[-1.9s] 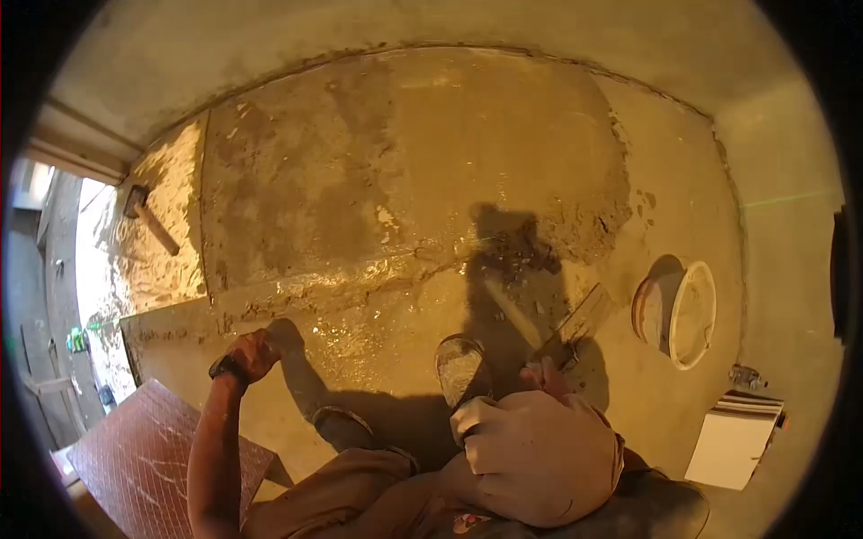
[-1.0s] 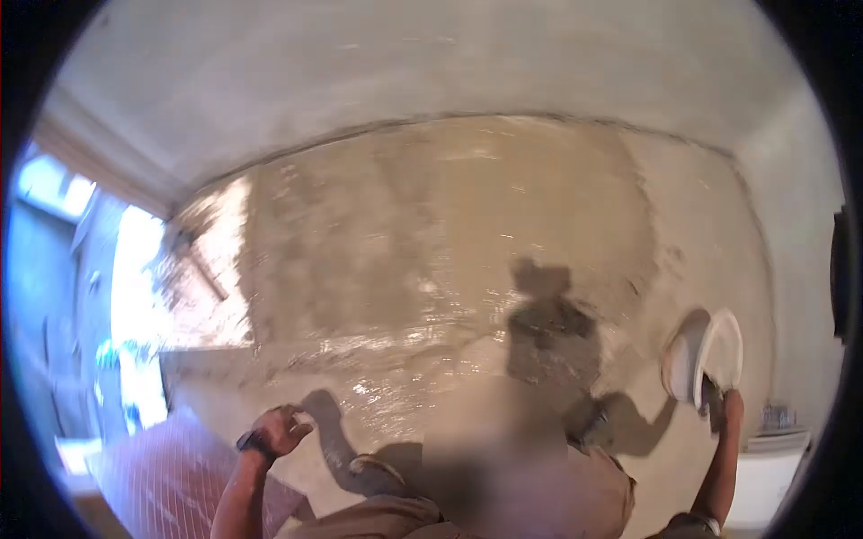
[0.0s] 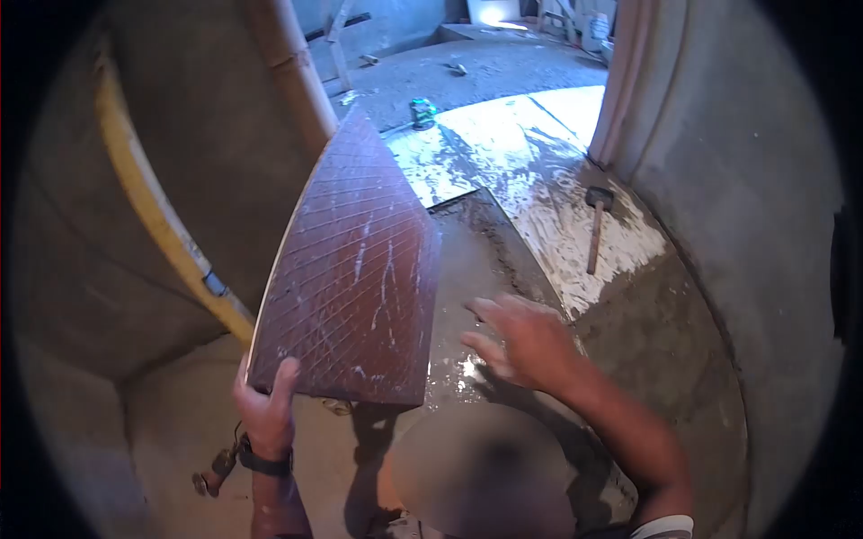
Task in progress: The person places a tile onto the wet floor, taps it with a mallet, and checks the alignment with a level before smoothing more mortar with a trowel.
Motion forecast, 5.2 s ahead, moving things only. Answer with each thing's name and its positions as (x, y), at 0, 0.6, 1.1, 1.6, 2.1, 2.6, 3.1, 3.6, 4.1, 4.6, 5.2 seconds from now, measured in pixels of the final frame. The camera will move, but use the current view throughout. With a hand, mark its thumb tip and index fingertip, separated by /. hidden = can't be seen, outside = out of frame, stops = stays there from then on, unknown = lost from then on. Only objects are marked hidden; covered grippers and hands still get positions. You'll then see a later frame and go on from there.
large white square tile: (351, 276) (488, 296) (529, 306) (576, 300) (626, 375) (646, 366) stops
left hand: (290, 364)/(275, 341) (398, 392)/(420, 408) (422, 374)/(444, 368) (428, 352)/(445, 347) (539, 368)/(536, 371) (595, 341)/(595, 345) (600, 337)/(596, 334) (599, 336)/(593, 337) (591, 338)/(588, 338) (584, 348)/(577, 351) (581, 351)/(574, 353)
right hand: (470, 339)/(477, 305) (437, 237)/(458, 270) (558, 307)/(555, 308) (699, 384)/(676, 375) (673, 451)/(657, 459) (683, 440)/(669, 447) (690, 424)/(677, 438) (692, 424)/(678, 436) stops

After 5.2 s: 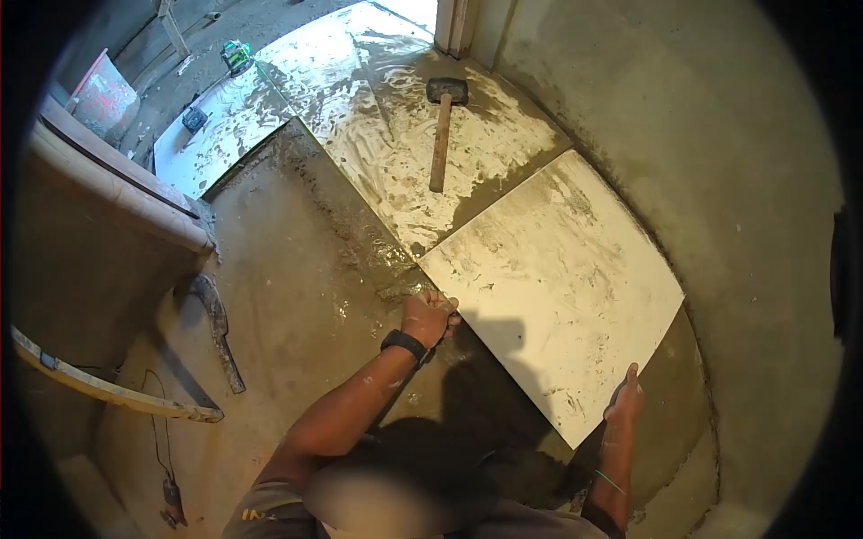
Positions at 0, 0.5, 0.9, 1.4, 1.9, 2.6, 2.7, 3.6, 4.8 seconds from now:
rubber mallet with wooden handle: (442, 128) (442, 128) (442, 128) (442, 128) (442, 128) (442, 128) (442, 128) (458, 124) (594, 297)
left hand: (455, 300)/(447, 302) (456, 302)/(446, 311) (456, 305)/(429, 255) unknown
right hand: (631, 364)/(621, 370) (638, 363)/(625, 369) (640, 367)/(628, 370) (640, 367)/(628, 377) (635, 368)/(627, 375) (609, 314)/(621, 303) (564, 290)/(575, 275) (457, 144)/(455, 157) (589, 334)/(578, 349)

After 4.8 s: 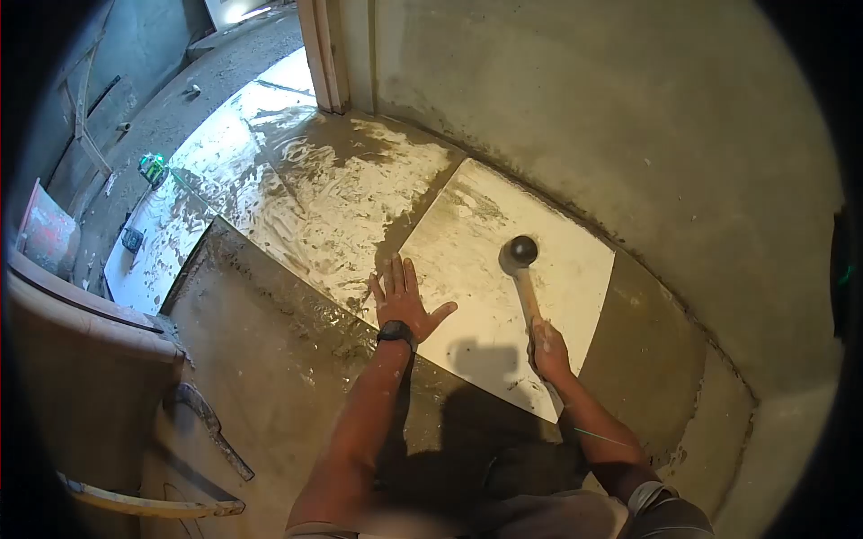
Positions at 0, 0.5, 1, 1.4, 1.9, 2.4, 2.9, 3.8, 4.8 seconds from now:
rubber mallet with wooden handle: (527, 286) (542, 246) (517, 209) (501, 235) (494, 249) (503, 252) (504, 249) (512, 221) (535, 233)
right hand: (535, 321)/(531, 337) (539, 291)/(531, 302) (521, 260)/(519, 265) (519, 273)/(519, 276) (513, 286)/(518, 299) (522, 295)/(523, 308) (520, 296)/(523, 309) (520, 272)/(520, 291) (542, 281)/(542, 296)

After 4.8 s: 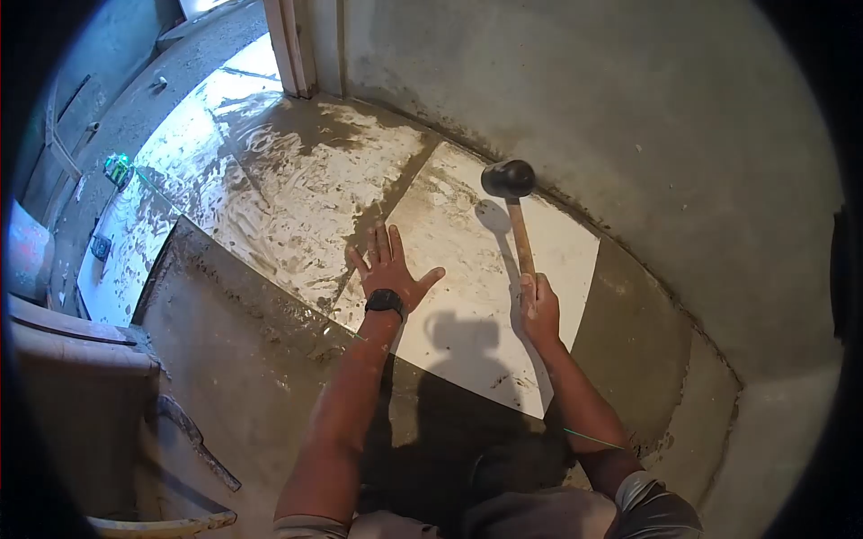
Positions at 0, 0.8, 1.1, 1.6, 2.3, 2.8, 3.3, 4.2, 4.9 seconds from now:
rubber mallet with wooden handle: (518, 222) (482, 217) (507, 243) (513, 258) (514, 263) (519, 250) (497, 260) (500, 243) (507, 251)
right hand: (526, 275)/(526, 289) (494, 271)/(504, 274) (527, 298)/(535, 298) (530, 304)/(540, 304) (528, 311)/(538, 295) (531, 304)/(544, 282) (516, 306)/(530, 285) (514, 287)/(527, 269) (516, 291)/(521, 277)

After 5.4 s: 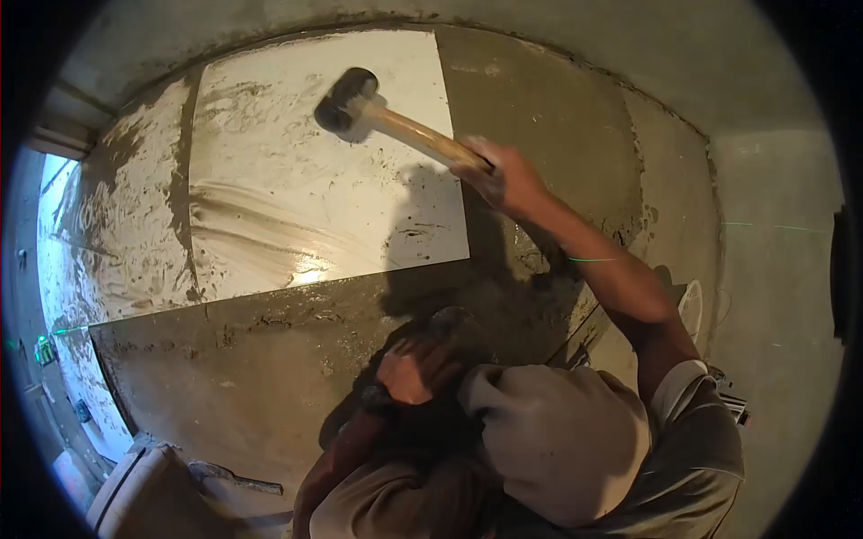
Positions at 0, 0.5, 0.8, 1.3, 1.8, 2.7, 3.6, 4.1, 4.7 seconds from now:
rubber mallet with wooden handle: (391, 124) (414, 152) (424, 171) (430, 165) (443, 177) (406, 119) (409, 93) (419, 104) (424, 108)
left hand: (454, 370)/(453, 337) (384, 305)/(369, 248) (382, 239)/(344, 171) (389, 249)/(355, 170) (390, 250)/(354, 170) unknown
right hand: (452, 172)/(454, 148) (470, 206)/(479, 180) (471, 222)/(478, 199) (477, 215)/(484, 188) (487, 224)/(494, 200) (449, 166)/(456, 144) (448, 135)/(453, 122) (458, 153)/(466, 135) (460, 163)/(473, 143)

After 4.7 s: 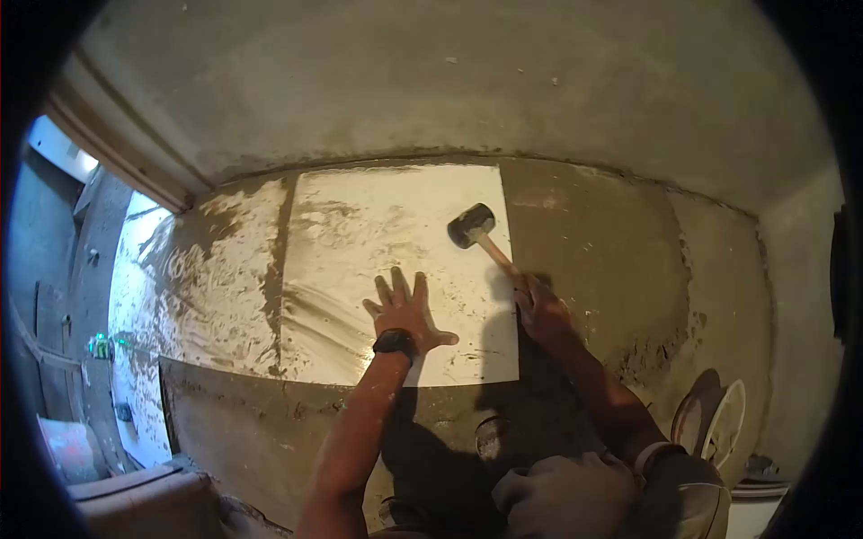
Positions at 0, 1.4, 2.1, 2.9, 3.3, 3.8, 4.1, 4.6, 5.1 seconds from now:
rubber mallet with wooden handle: (488, 247) (503, 256) (433, 230) (385, 262) (491, 276) (488, 281) (417, 230) (355, 248) (352, 227)
left hand: (453, 342)/(416, 275) (436, 330)/(380, 274) (404, 317)/(338, 275) (355, 298)/(287, 288) (438, 348)/(394, 284) (442, 350)/(399, 283) (366, 299)/(301, 276) unknown
right hand: (516, 298)/(528, 278) (525, 312)/(515, 321) (463, 288)/(466, 308) (422, 296)/(441, 298) (518, 333)/(517, 346) (519, 326)/(530, 334) (451, 295)/(457, 308) (395, 287)/(408, 282) (390, 260)/(409, 263)

